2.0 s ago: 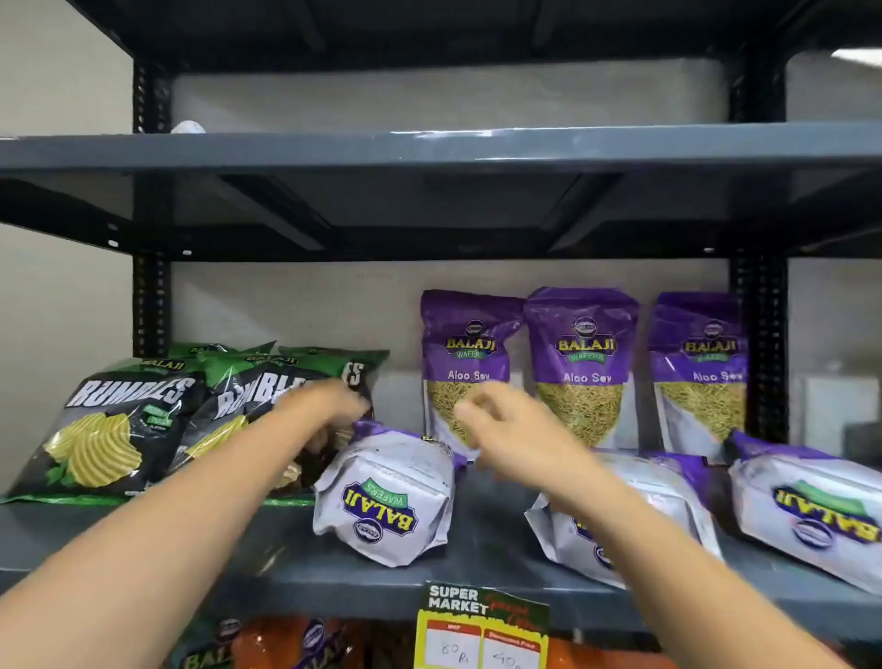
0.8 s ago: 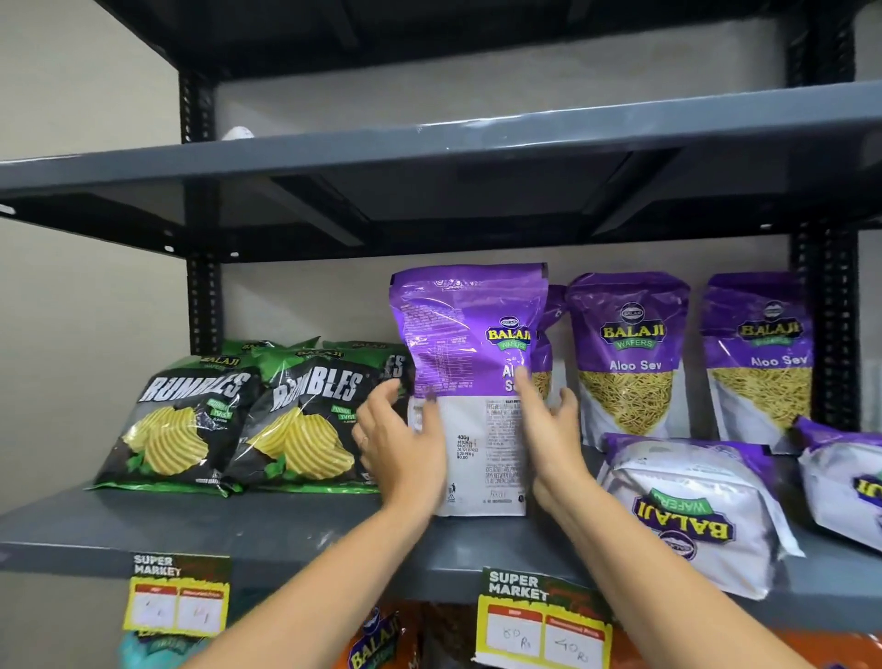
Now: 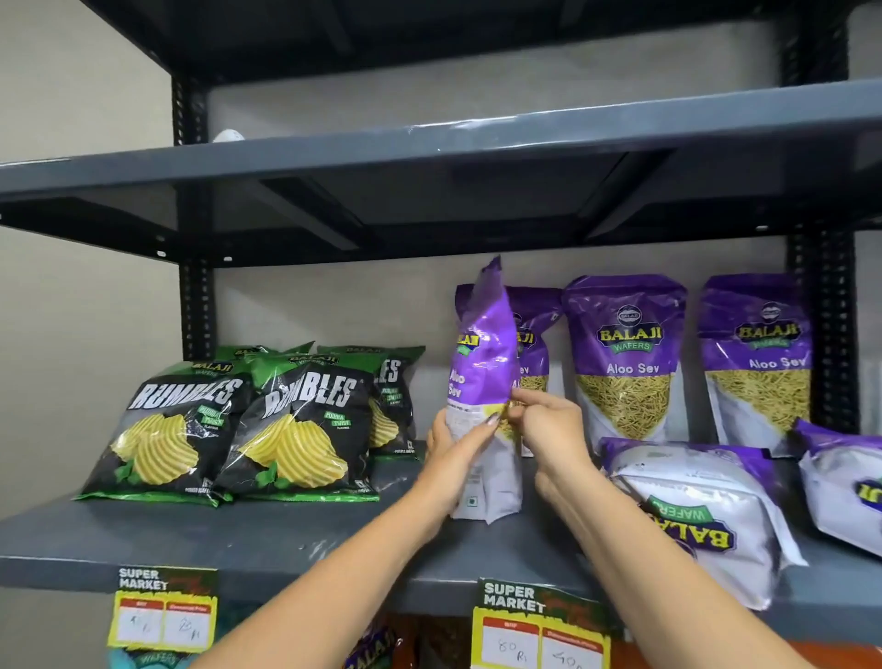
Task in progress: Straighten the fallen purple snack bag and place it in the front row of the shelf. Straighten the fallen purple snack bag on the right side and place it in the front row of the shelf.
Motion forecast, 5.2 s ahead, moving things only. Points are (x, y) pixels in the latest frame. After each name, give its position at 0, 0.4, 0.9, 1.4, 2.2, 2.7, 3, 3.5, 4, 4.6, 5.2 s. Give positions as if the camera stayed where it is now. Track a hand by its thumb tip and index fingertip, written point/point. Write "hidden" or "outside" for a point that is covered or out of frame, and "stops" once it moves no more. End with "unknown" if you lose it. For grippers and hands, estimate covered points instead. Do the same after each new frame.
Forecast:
purple Balaji Aloo Sev bag: (484, 393) (467, 389) (472, 390) (448, 399) (430, 410) stops
purple Balaji Aloo Sev bag: (700, 515) (700, 515) (700, 515) (700, 515) (700, 515) (678, 514) (659, 447) (618, 394) (618, 389) (631, 390) (616, 390)
left hand: (499, 420)/(473, 412) (444, 458)/(456, 431) (472, 465)/(469, 425) (451, 493)/(449, 447) (616, 555)/(612, 508) (641, 461)/(640, 478) (624, 452)/(566, 402) (612, 468)/(525, 361) (658, 471)/(623, 413) (707, 425)/(603, 403) (583, 404)/(550, 401)
right hand: (522, 425)/(502, 394) (493, 397)/(514, 370) (470, 416)/(494, 398) (441, 427)/(495, 411) (746, 403)/(771, 430) (715, 465)/(738, 478) (696, 449)/(716, 409) (655, 455)/(689, 387) (710, 360)/(653, 391) (662, 424)/(652, 406) (663, 427)/(646, 412)

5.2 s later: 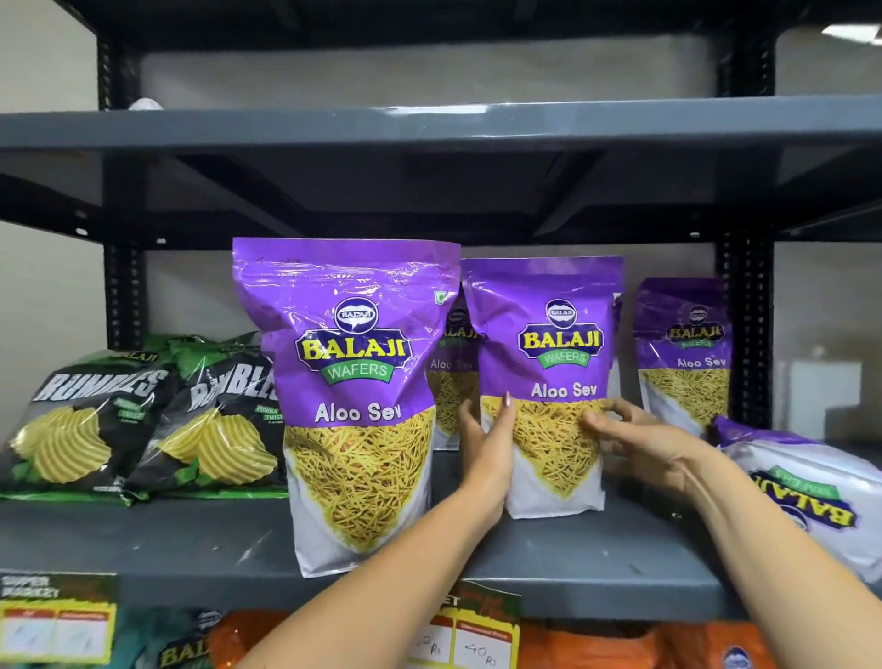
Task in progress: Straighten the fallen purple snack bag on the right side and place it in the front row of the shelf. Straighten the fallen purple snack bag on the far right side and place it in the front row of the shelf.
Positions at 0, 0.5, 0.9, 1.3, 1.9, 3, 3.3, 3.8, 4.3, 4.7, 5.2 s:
purple Balaji Aloo Sev bag: (546, 386) (551, 388) (569, 402) (557, 399) stops
purple Balaji Aloo Sev bag: (806, 492) (806, 492) (806, 492) (806, 492) (812, 490) (764, 386) (775, 385) (790, 387) (789, 390) (803, 390) (866, 397)
left hand: (514, 400)/(486, 397) (525, 403)/(516, 401) (523, 417)/(514, 411) (734, 518)/(717, 468) (783, 450)/(761, 468) outside/(797, 429) (860, 463)/(758, 418) (761, 395)/(725, 406) (724, 395)/(690, 407) (797, 433)/(730, 420) (855, 455)/(739, 383)
right hand: (583, 423)/(575, 408) (576, 468)/(561, 418) (586, 481)/(582, 430) (810, 405)/(822, 418) (839, 452)/outside outside/(809, 402) (808, 421)/(801, 421) (803, 442)/(756, 411) (826, 430)/(827, 396) (827, 459)/(800, 419) (862, 432)/outside

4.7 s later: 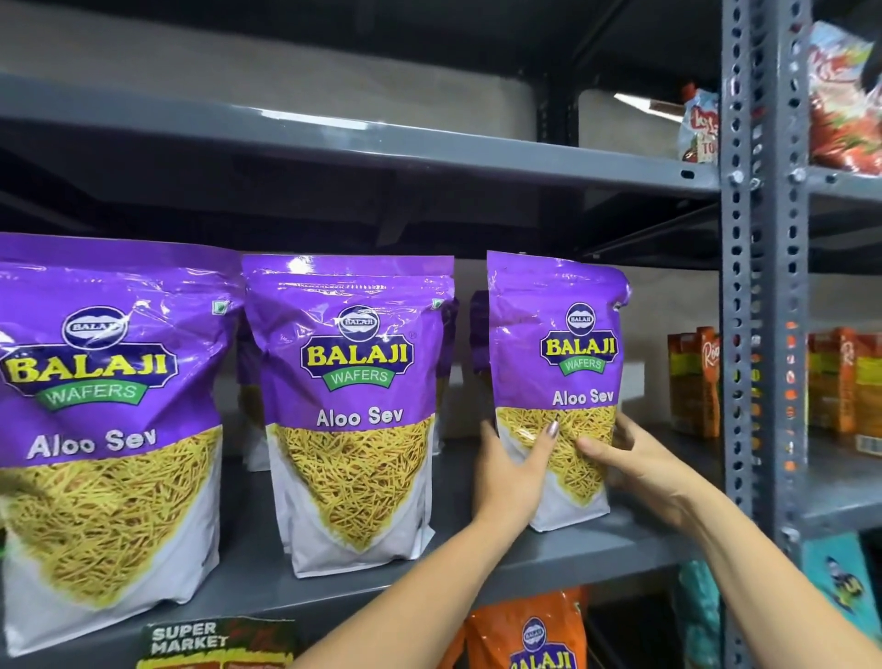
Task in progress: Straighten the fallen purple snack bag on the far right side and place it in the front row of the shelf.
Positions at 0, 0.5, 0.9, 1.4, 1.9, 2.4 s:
purple Balaji Aloo Sev bag: (557, 390) (569, 396) (570, 404) (560, 399) (540, 404) (540, 404)
left hand: (559, 427)/(520, 418) (569, 444)/(502, 387) (313, 434)/(262, 402) (375, 438)/(279, 392) (386, 477)/(268, 396) (19, 472)/outside
right hand: (577, 446)/(573, 413) (593, 422)/(638, 378) (564, 398)/(643, 357) (588, 401)/(633, 356) (608, 403)/(666, 354) (154, 506)/(216, 428)

